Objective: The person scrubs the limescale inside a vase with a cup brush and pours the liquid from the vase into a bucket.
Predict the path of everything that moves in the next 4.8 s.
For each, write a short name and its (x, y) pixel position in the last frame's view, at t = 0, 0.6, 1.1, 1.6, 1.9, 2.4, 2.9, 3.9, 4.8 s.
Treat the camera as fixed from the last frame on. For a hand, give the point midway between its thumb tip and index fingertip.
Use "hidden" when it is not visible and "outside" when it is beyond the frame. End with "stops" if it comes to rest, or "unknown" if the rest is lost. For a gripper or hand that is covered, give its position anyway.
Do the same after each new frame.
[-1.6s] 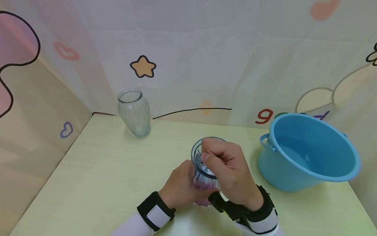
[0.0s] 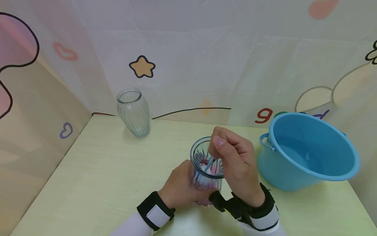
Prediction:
cup brush with light blue handle and white sponge head: (209, 165) (220, 162) (217, 162) (209, 164) (207, 165) (208, 168) (204, 169) (214, 162) (220, 163)
right hand: (220, 145) (251, 143) (239, 142) (221, 146) (216, 150) (209, 151) (203, 154) (217, 146) (234, 154)

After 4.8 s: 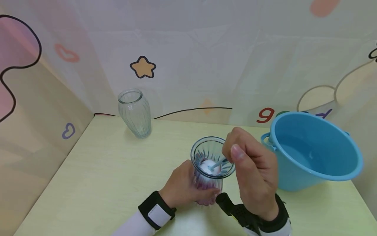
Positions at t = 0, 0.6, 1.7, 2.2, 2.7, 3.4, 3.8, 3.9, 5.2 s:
cup brush with light blue handle and white sponge head: (220, 163) (214, 163) hidden hidden hidden (212, 169) (219, 170) (219, 170) hidden
right hand: (234, 154) (221, 152) (202, 154) (202, 157) (202, 156) (214, 154) (226, 159) (227, 159) (203, 153)

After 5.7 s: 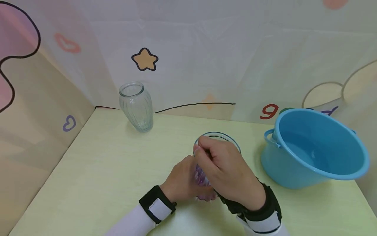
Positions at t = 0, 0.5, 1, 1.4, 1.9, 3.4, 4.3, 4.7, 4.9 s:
cup brush with light blue handle and white sponge head: hidden hidden (217, 162) (221, 161) (227, 161) (209, 163) (204, 165) (207, 164) (209, 164)
right hand: (203, 153) (206, 150) (219, 147) (234, 146) (254, 147) (216, 143) (205, 148) (205, 149) (208, 147)

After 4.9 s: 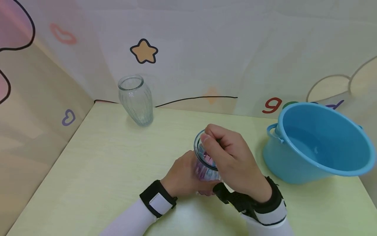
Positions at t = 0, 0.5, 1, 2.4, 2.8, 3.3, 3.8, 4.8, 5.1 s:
cup brush with light blue handle and white sponge head: (210, 161) (215, 159) (224, 157) hidden hidden hidden hidden (217, 161) (224, 162)
right hand: (210, 143) (218, 140) (243, 141) (212, 146) (207, 147) (203, 151) (203, 153) (227, 154) (239, 162)

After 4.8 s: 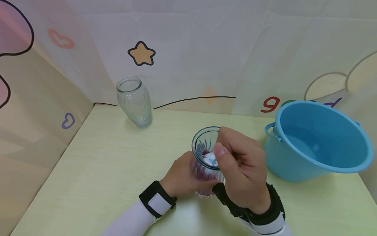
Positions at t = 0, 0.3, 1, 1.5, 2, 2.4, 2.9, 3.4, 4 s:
right hand: (224, 153) (235, 161) (209, 148) (202, 149) (203, 149) (205, 147) (218, 153) (217, 153) (210, 143)

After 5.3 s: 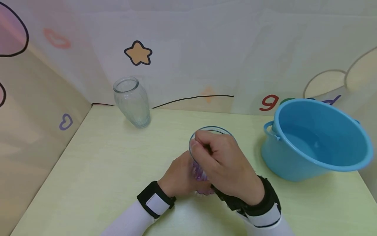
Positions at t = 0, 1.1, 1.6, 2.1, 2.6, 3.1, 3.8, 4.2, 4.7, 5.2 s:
cup brush with light blue handle and white sponge head: hidden (218, 160) (218, 160) (214, 160) (207, 160) (208, 158) (206, 162) stops
right hand: (202, 149) (241, 140) (245, 145) (232, 139) (212, 140) (211, 138) (204, 147) (197, 149) (203, 151) (206, 149)

